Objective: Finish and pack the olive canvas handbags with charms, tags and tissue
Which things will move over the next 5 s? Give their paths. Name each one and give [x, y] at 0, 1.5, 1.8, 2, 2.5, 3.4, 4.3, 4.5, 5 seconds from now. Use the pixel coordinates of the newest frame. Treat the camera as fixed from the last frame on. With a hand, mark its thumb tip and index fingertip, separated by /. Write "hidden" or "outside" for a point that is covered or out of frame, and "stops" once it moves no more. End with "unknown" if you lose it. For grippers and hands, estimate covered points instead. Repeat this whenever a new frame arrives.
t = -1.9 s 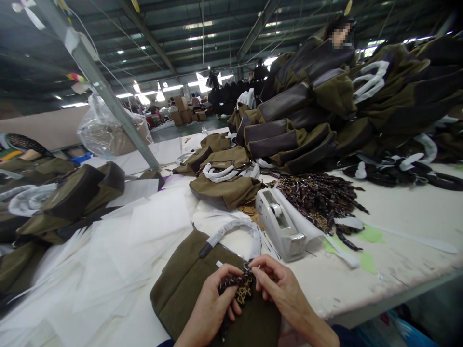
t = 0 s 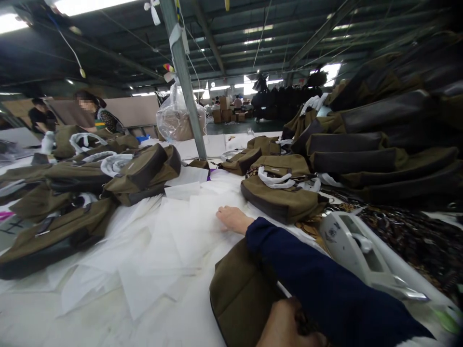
leopard-print tassel charm: [304, 323] [338, 308] [343, 311] [345, 311] outside outside [328, 338] [317, 340] [323, 344]
white tissue sheet: [206, 222] hidden outside outside outside outside outside outside outside
left hand: [324, 346]/[311, 312] [354, 304]/[348, 302] [363, 309]/[359, 306] [364, 309]/[359, 305] outside/[327, 324] outside/[326, 320] outside/[328, 340] [317, 341]/[323, 333] outside/[330, 346]

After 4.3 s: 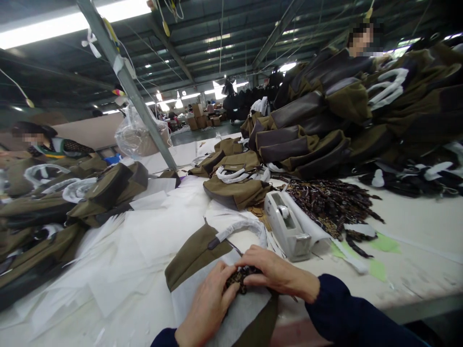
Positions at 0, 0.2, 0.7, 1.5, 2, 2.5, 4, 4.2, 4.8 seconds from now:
leopard-print tassel charm: [240, 278] [238, 283] [238, 283] [211, 286] hidden hidden hidden hidden hidden
white tissue sheet: [224, 301] [224, 301] [222, 300] [206, 289] [206, 287] [207, 287] stops
left hand: [238, 285]/[243, 280] [234, 282]/[240, 277] [238, 286]/[244, 283] [233, 297]/[243, 283] [234, 292]/[240, 279] [235, 292]/[242, 282] [233, 278]/[239, 282] [238, 279]/[244, 283] [242, 289]/[246, 287]
right hand: [243, 282]/[238, 272] [241, 278]/[240, 279] [255, 309]/[242, 296] [237, 276]/[243, 278] [237, 273]/[239, 273] [232, 265]/[230, 261] [246, 303]/[239, 281] [246, 304]/[240, 281] [262, 292]/[247, 279]

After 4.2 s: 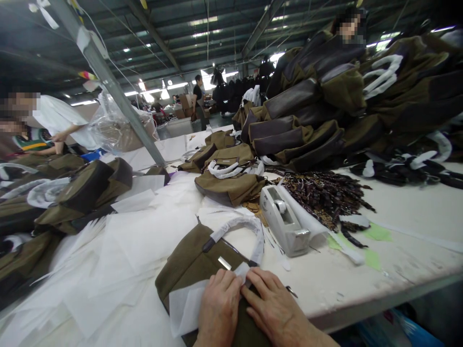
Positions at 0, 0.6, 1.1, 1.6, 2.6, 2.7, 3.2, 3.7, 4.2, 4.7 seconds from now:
piece of clear tape: hidden hidden hidden [293, 225] [294, 260] [271, 266] [241, 285] [239, 285] [236, 281] hidden
left hand: [237, 283]/[244, 286] [241, 293]/[245, 290] [237, 302]/[246, 296] [238, 301]/[242, 289] [236, 300]/[243, 290] [235, 299]/[243, 291] [231, 301]/[241, 293] [231, 301]/[238, 302] [231, 295]/[238, 299] [231, 289]/[237, 295]
right hand: [246, 307]/[239, 284] [264, 295]/[247, 283] [253, 299]/[242, 287] [303, 226]/[302, 232] [295, 256]/[298, 262] [274, 266]/[276, 272] [242, 286]/[244, 298] [241, 290]/[251, 306] [242, 287]/[241, 281] [237, 285]/[238, 283]

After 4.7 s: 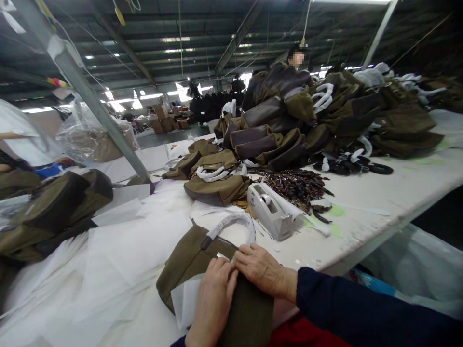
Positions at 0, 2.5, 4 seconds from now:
olive canvas handbag: [213, 281] [213, 287] [208, 266]
white tissue sheet: [203, 292] [225, 291] [228, 273]
left hand: [235, 271]/[240, 276] [218, 314]/[203, 311] [229, 283]/[214, 278]
right hand: [238, 270]/[239, 268] [257, 308]/[254, 329] [295, 225]/[300, 235]

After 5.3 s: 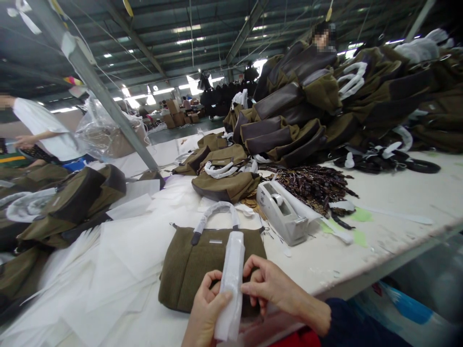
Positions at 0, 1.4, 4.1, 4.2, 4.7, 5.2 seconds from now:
white tissue sheet: [231, 283] [233, 283] [256, 293] stops
piece of clear tape: [236, 287] [232, 279] [260, 276] hidden hidden hidden
brown kraft paper tag: hidden hidden [245, 217] [219, 238] [237, 245] [236, 246]
left hand: [233, 290]/[222, 278] [231, 296]/[226, 286] [182, 286]/[182, 280] [182, 251]/[186, 243] [197, 240]/[203, 234] [201, 243]/[208, 237]
right hand: [241, 290]/[246, 280] [247, 293]/[236, 286] [215, 191]/[217, 192] [202, 231]/[205, 232] [213, 239]/[217, 243] unknown

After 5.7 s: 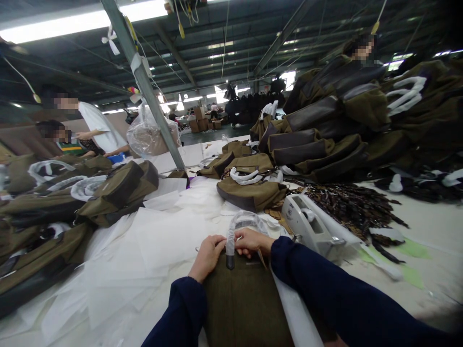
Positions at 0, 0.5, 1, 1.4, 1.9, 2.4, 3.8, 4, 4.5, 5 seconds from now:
brown kraft paper tag: [260, 257] [245, 274] [219, 294] [228, 283] [230, 280] [240, 273] [226, 275] stops
left hand: [227, 241]/[230, 248] [217, 246]/[221, 247] [222, 246]/[225, 250] [224, 250]/[227, 255] [224, 250]/[226, 253] [242, 269]/[247, 274] [225, 250]/[224, 255] stops
right hand: [233, 247]/[234, 247] [237, 264]/[235, 262] [228, 276]/[226, 275] [224, 255]/[223, 251] [225, 253]/[229, 257] [231, 245]/[232, 250] [228, 256]/[229, 257] stops

